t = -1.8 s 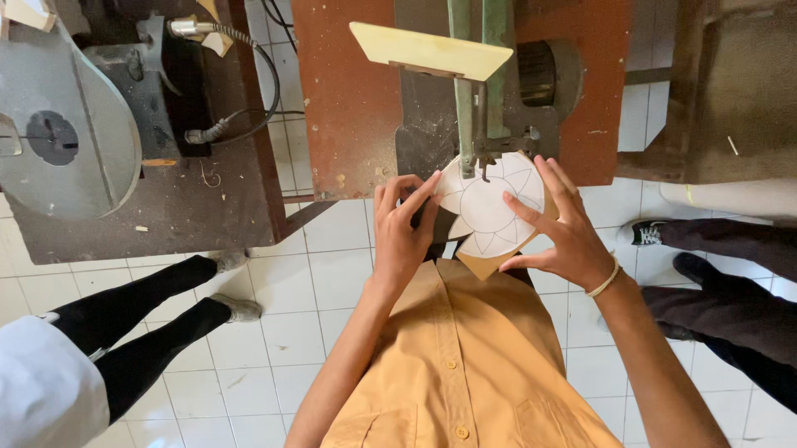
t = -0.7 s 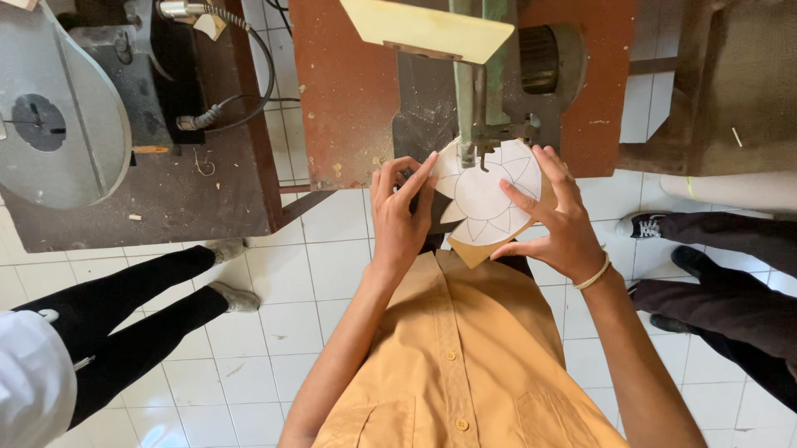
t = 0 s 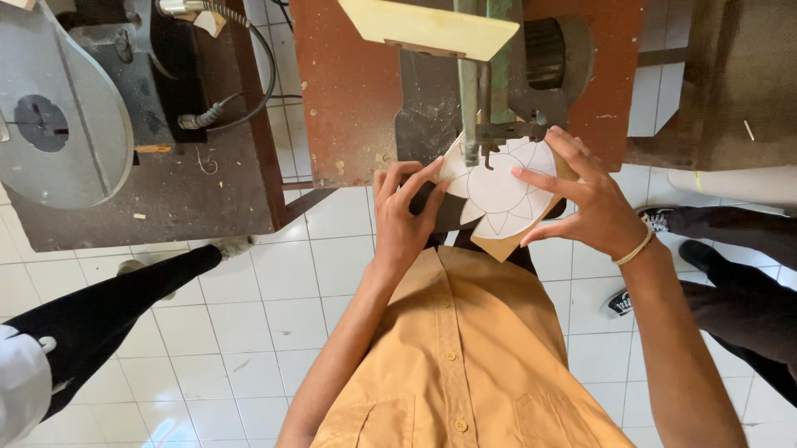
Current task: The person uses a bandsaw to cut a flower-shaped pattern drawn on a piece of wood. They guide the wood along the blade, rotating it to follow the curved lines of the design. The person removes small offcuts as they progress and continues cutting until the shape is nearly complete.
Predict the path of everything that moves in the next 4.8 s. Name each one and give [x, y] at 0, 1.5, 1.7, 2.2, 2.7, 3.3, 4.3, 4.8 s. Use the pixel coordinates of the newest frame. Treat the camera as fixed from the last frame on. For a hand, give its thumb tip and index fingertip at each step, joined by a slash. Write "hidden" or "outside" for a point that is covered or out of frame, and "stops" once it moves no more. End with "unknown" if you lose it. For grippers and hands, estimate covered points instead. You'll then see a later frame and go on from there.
left hand: [444, 182]/[442, 155] [437, 177]/[439, 149] [436, 177]/[440, 149] [435, 177]/[440, 149] [434, 175]/[437, 147] [439, 174]/[439, 144] [440, 169]/[438, 139] [437, 164]/[437, 135]
right hand: [520, 245]/[516, 178] [505, 245]/[510, 183] [505, 244]/[510, 185] [502, 246]/[507, 188] [501, 246]/[507, 187] [512, 238]/[513, 181] [508, 237]/[513, 178] [504, 236]/[512, 176]

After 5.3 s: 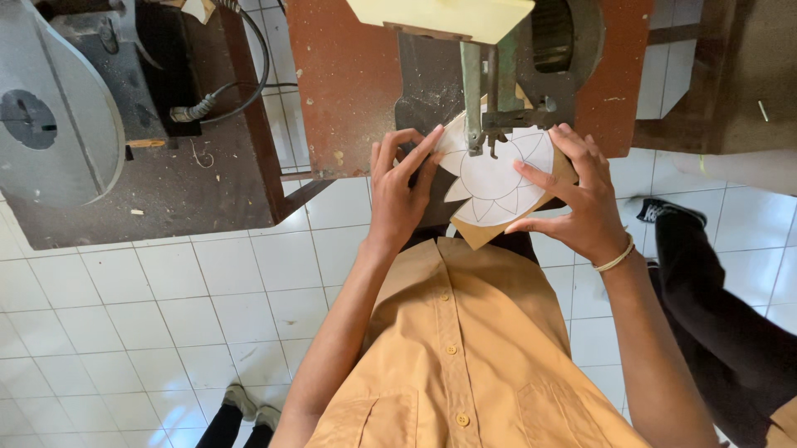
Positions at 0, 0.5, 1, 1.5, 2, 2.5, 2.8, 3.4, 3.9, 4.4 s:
wood piece with white flower pattern: [492, 173] [491, 172] [489, 171] [486, 170] [485, 169] [487, 171] [487, 174] [494, 189] [499, 194] [509, 200]
left hand: [437, 153]/[439, 121] [437, 147]/[440, 116] [435, 143]/[440, 112] [434, 139]/[441, 108] [433, 138]/[441, 108] [448, 153]/[441, 111] [454, 163]/[441, 117] [462, 190]/[437, 152] [463, 198]/[437, 165] [471, 210]/[443, 183]
right hand: [503, 229]/[515, 166] [498, 228]/[514, 167] [488, 229]/[510, 167] [485, 229]/[510, 167] [484, 229]/[509, 168] [494, 226]/[512, 171] [503, 229]/[513, 176] [521, 237]/[523, 189] [524, 240]/[535, 162] [527, 228]/[536, 213]

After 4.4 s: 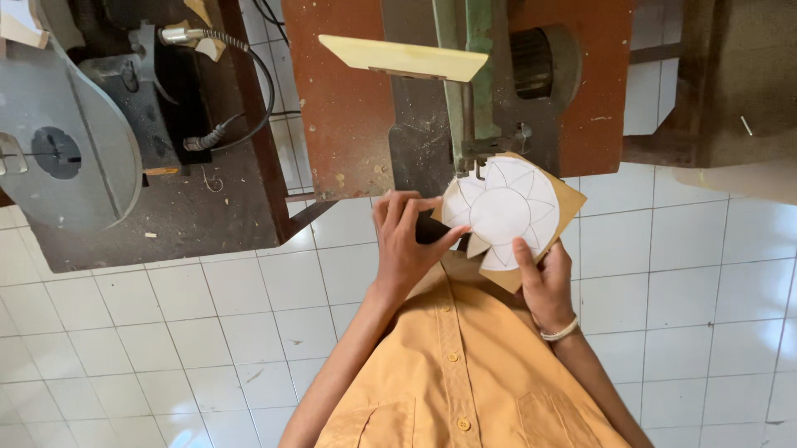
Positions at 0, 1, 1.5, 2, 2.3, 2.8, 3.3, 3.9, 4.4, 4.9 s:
wood piece with white flower pattern: [502, 217] [688, 231] [651, 221] [504, 230] [474, 225] [481, 223] [478, 213] [478, 199] [484, 193] [483, 191]
small triangular wood offcut: hidden [576, 228] [602, 245] hidden hidden hidden hidden hidden hidden hidden
left hand: [465, 227]/[437, 202] [567, 228]/[579, 237] [621, 249]/[604, 222] [468, 237]/[453, 215] [436, 223]/[425, 208] [458, 268]/[434, 246] [458, 271]/[432, 222] [456, 256]/[438, 208] [458, 250]/[440, 200] [457, 246]/[440, 197]
right hand: [522, 243]/[530, 228] [721, 252]/[710, 237] [674, 247]/[676, 246] [577, 232]/[608, 190] [529, 252]/[538, 210] [523, 246]/[540, 204] [524, 235]/[535, 196] [528, 224]/[549, 191] [530, 220]/[552, 189] [530, 217]/[552, 185]

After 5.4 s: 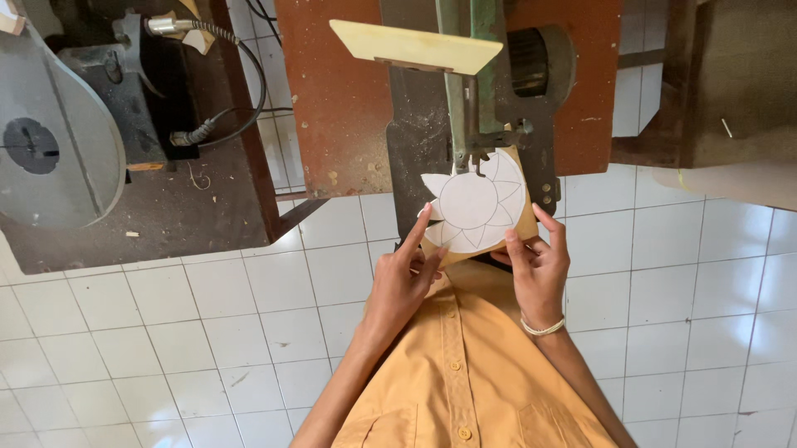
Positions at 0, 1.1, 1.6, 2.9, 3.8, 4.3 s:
wood piece with white flower pattern: [471, 200] [474, 188] [473, 190] [453, 201] [452, 211] [447, 226]
left hand: [442, 254]/[429, 206] [444, 241]/[431, 194] [443, 243]/[428, 196] [396, 217]/[388, 190] [400, 237]/[389, 211] [419, 236]/[378, 197]
right hand: [514, 234]/[537, 206] [521, 214]/[539, 187] [520, 216]/[538, 189] [464, 267]/[512, 207] [473, 269]/[512, 213] [482, 265]/[503, 217]

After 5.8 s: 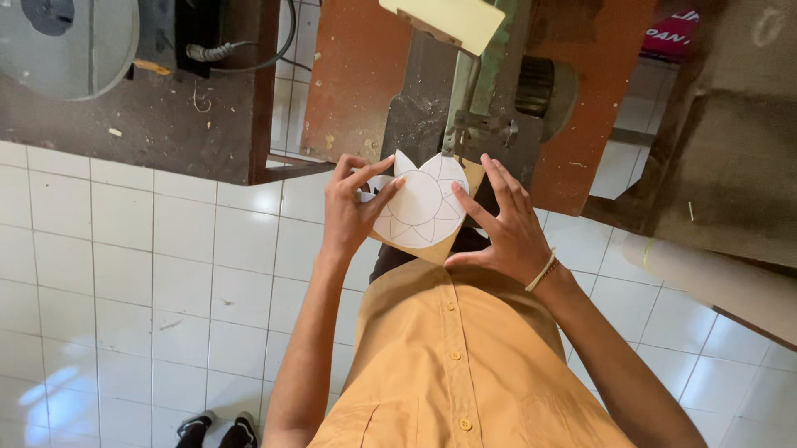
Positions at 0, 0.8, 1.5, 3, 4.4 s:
right hand: [442, 267]/[452, 184] [429, 272]/[443, 190] [424, 265]/[439, 191] [418, 259]/[438, 191] [418, 258]/[439, 190]

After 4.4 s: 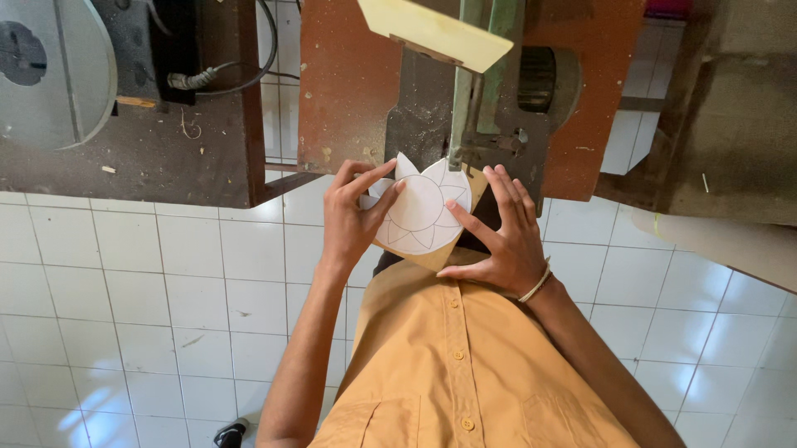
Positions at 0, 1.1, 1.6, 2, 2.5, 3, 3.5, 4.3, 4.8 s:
right hand: [432, 273]/[447, 204] [443, 270]/[453, 203] [447, 269]/[454, 202] [449, 267]/[455, 200] stops

